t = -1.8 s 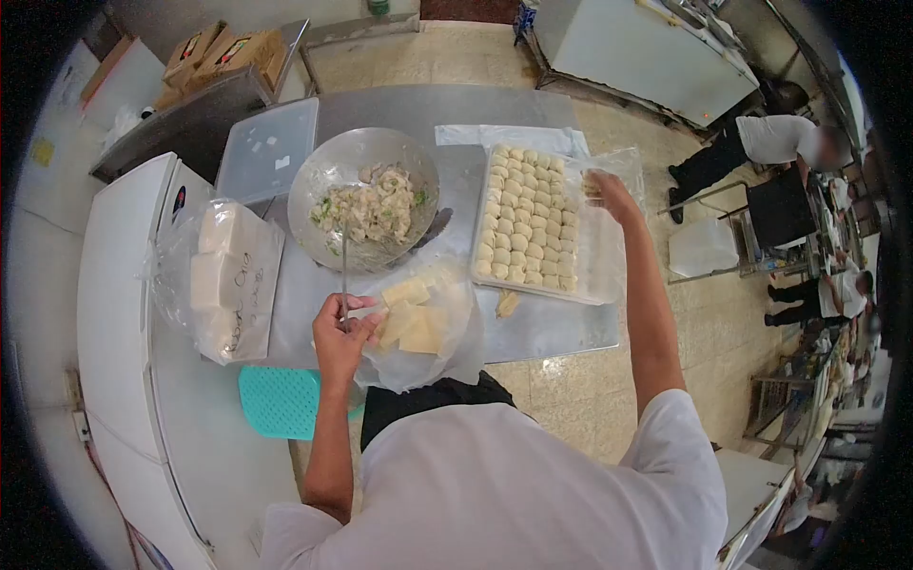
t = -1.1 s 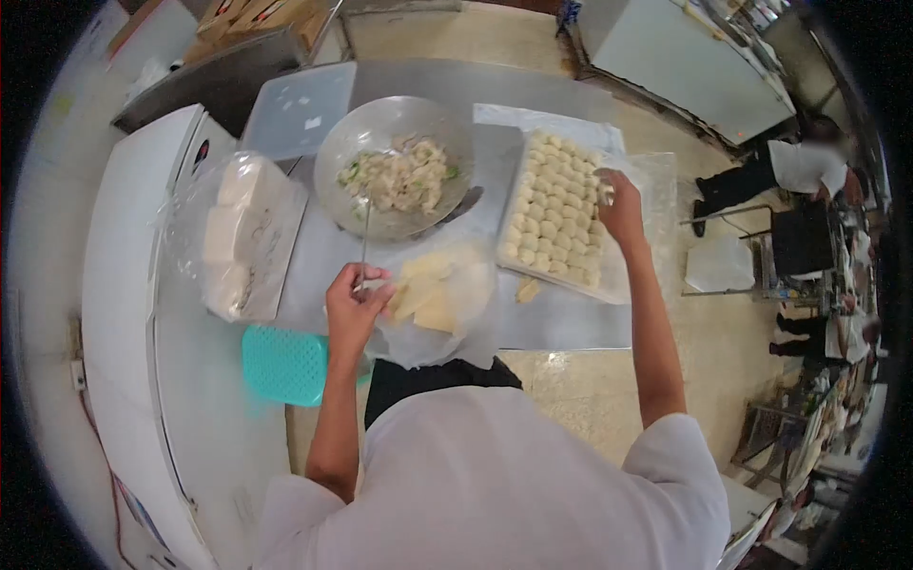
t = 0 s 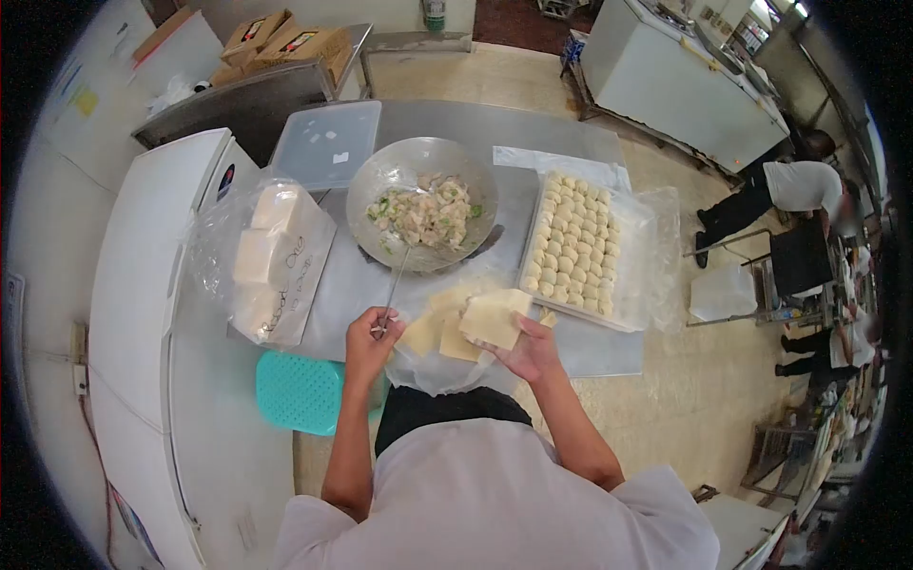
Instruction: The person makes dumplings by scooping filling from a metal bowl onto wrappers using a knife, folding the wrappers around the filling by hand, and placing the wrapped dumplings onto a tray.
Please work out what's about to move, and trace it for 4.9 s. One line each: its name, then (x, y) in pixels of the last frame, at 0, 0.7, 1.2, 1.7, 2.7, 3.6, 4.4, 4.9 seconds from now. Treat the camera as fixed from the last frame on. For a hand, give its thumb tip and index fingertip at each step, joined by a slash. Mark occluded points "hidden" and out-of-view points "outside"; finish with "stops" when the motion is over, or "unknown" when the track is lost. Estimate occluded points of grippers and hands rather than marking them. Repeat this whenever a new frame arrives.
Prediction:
metal knife: (395, 285) (390, 290) (413, 234) (412, 229) (411, 259) (445, 291) (454, 289) (452, 308)
square dumpling wrapper: (494, 319) (487, 319) (497, 316) (481, 309) (473, 286) (468, 278) (486, 276) (482, 284)
left hand: (403, 325)/(396, 318) (382, 318)/(383, 300) (395, 245)/(400, 239) (397, 242)/(402, 234) (392, 269)/(393, 263) (427, 308)/(428, 304) (432, 321)/(440, 307) (427, 331)/(439, 315)
right hand: (518, 313)/(490, 298) (498, 307)/(480, 299) (509, 304)/(493, 295) (493, 297)/(475, 290) (487, 272)/(472, 269) (492, 266)/(468, 258) (501, 258)/(482, 248) (471, 293)/(480, 268)

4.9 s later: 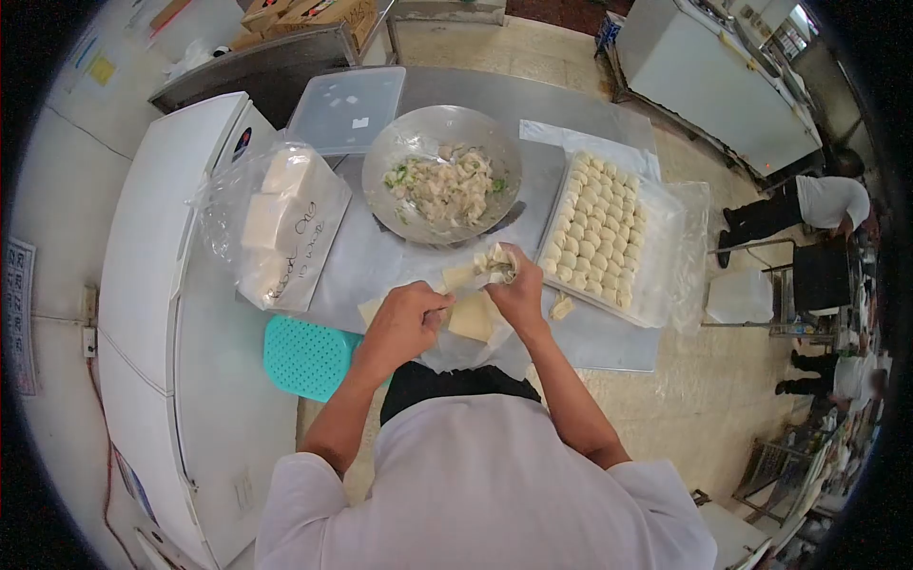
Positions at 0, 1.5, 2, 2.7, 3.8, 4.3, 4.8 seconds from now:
metal knife: (464, 286) (421, 263) (432, 258) (418, 266) (451, 213) (417, 208) (437, 227)
square dumpling wrapper: (498, 264) (643, 198) stops
square dumpling wrapper: hidden (477, 311) (477, 311) (460, 313) (505, 299) (492, 275) (485, 260)
left hand: (434, 309)/(449, 293) (413, 304)/(410, 279) (417, 301)/(416, 273) (410, 307)/(408, 280) (437, 213)/(438, 210) (403, 219)/(402, 221) (421, 236)/(420, 232)
right hand: (486, 271)/(496, 246) (646, 206)/(641, 185) (643, 208)/(643, 187) (463, 331)/(465, 319) (523, 288)/(506, 280) (519, 258)/(500, 253) (512, 244)/(492, 241)

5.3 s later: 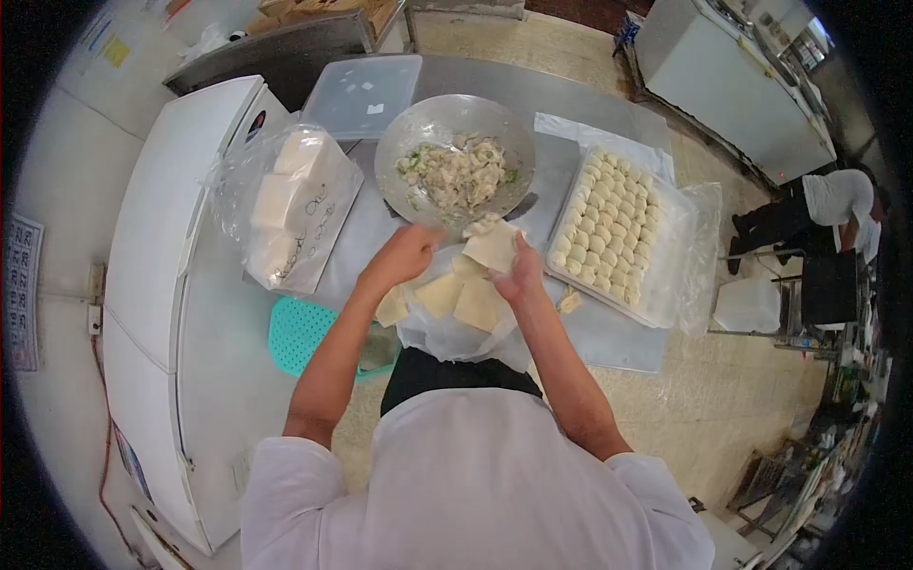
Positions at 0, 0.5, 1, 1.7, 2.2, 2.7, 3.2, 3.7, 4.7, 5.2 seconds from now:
metal knife: (451, 238) (487, 263) (507, 252) (504, 255) (450, 235) (447, 243) (446, 252) (453, 254) (573, 220) (567, 218)
square dumpling wrapper: (492, 247) (514, 239) (531, 239) (534, 234) (687, 224) (666, 194) (666, 195) (666, 197) hidden hidden
left hand: (437, 248)/(450, 232) (457, 291)/(478, 269) (464, 290)/(490, 261) (459, 289)/(489, 258) (409, 279)/(431, 246) (409, 290)/(429, 256) (410, 298)/(429, 264) (415, 303)/(435, 269) (558, 249)/(550, 242) (553, 250)/(545, 243)
right hand: (520, 229)/(496, 224) (535, 227)/(512, 216) (553, 227)/(532, 212) (517, 257)/(527, 215) (681, 204)/(670, 215) (672, 198)/(665, 181) (669, 200)/(667, 180) (663, 197)/(667, 186) (680, 226)/(668, 206) (677, 267)/(658, 270)

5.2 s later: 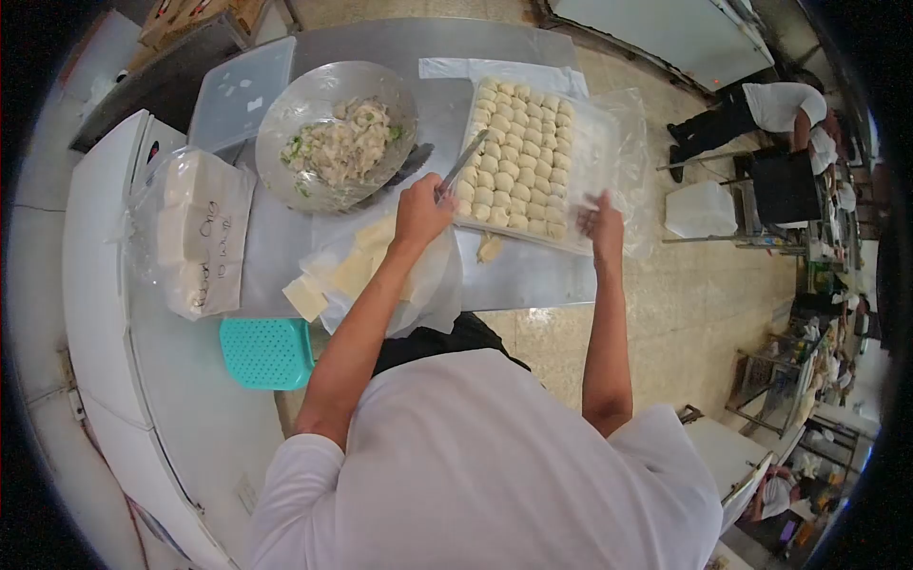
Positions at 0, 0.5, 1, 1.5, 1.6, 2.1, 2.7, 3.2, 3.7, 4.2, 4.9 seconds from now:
metal knife: (461, 162) (334, 206) (328, 255) (294, 184) (315, 183) (304, 187) (348, 216) (365, 216) (309, 207) (324, 225) (330, 192)
square dumpling wrapper: (392, 275) (392, 275) (389, 274) (410, 236) (408, 236) (397, 217) (390, 207) (395, 196) (380, 190) (394, 186) (419, 204)
left hand: (453, 200)/(443, 195) (342, 236)/(338, 237) (330, 290)/(327, 293) (282, 196)/(286, 184) (291, 203)/(297, 197) (283, 209)/(289, 205) (324, 251)/(337, 229) (341, 261)/(353, 232) (308, 257)/(310, 225) (314, 268)/(323, 237) (307, 216)/(313, 208)
right hand: (601, 189)/(582, 195) (417, 266)/(415, 250) (392, 270)/(393, 270) (461, 215)/(420, 210) (452, 214)/(418, 211) (418, 195)/(395, 194) (414, 184)/(388, 183) (422, 179)/(398, 172) (406, 170)/(384, 167) (420, 169)/(396, 161) (429, 192)/(420, 184)

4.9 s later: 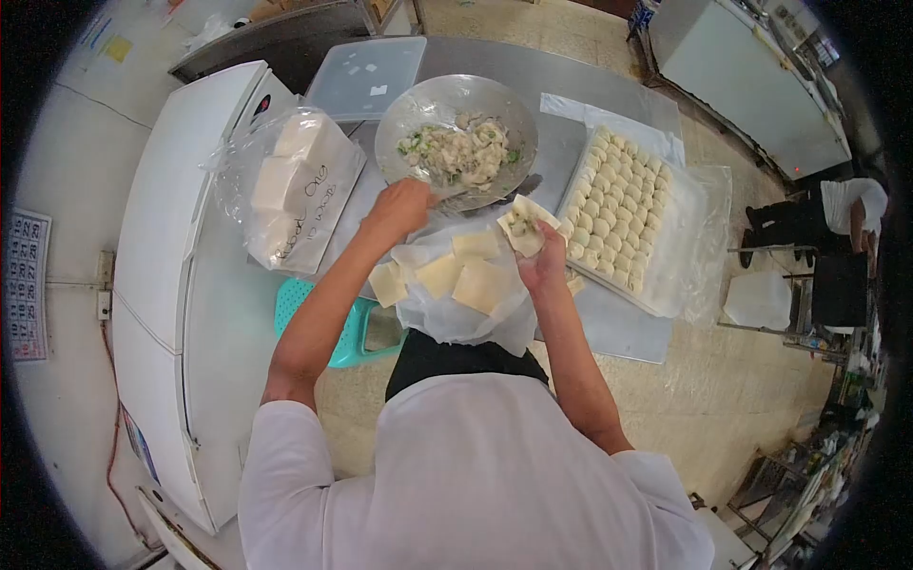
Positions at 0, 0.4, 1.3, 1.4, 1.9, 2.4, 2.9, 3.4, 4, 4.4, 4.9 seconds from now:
metal knife: (445, 192) (427, 184) (448, 198) (444, 197) (490, 236) (509, 240) (476, 279) (498, 237) (447, 244) (522, 255) (593, 314)
square dumpling wrapper: (525, 227) (523, 226) (517, 224) (515, 225) (522, 220) (549, 230) (518, 262) (514, 278) (681, 283) (647, 280) (646, 290)
left hand: (419, 208)/(424, 202) (414, 198)/(421, 189) (428, 212)/(421, 211) (425, 207)/(414, 208) (450, 263)/(475, 246) (463, 270)/(488, 251) (430, 286)/(462, 276) (482, 285)/(477, 272) (439, 284)/(432, 279) (500, 301)/(493, 295) (560, 351)/(561, 341)

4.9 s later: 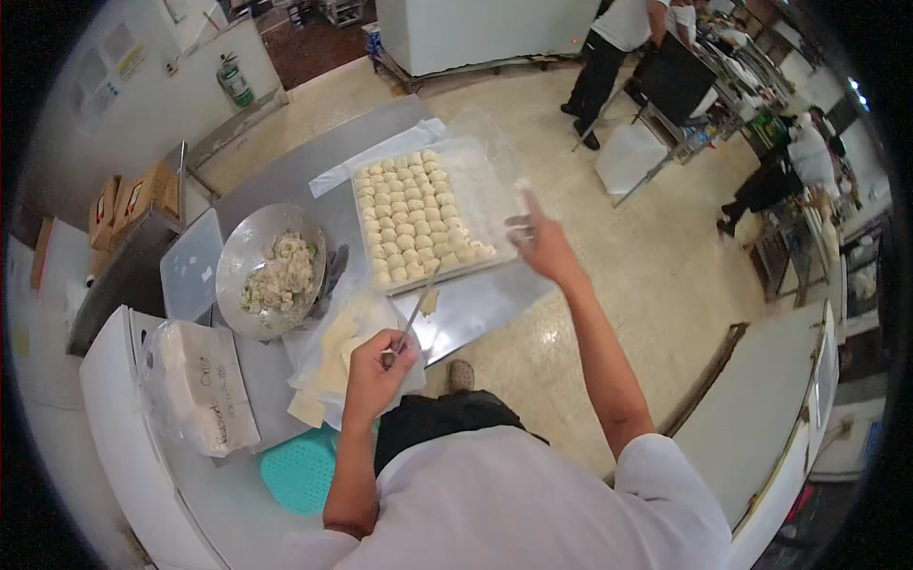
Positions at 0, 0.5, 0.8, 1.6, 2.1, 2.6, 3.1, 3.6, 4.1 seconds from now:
metal knife: (415, 311) (383, 411) (364, 436) (407, 424) (400, 432) (320, 418) (318, 368) (345, 344) (273, 287)
square dumpling wrapper: (354, 353) (354, 353) (354, 353) (354, 353) (354, 353) (353, 364) (361, 357) (379, 325) (362, 311)
left hand: (415, 356)/(411, 349) (378, 449)/(374, 439) (362, 473)/(359, 466) (406, 461)/(403, 457) (410, 451)/(406, 447) (344, 446)/(346, 443) (333, 392)/(328, 390) (355, 371)/(344, 367) (267, 311)/(269, 301)
right hand: (510, 245)/(515, 197) (628, 152)/(687, 130) (616, 165)/(680, 122) (720, 110)/(722, 76) (622, 106)/(629, 96) (362, 380)/(358, 374) (357, 364)/(358, 357) (376, 324)/(372, 320) (365, 290)/(354, 295)

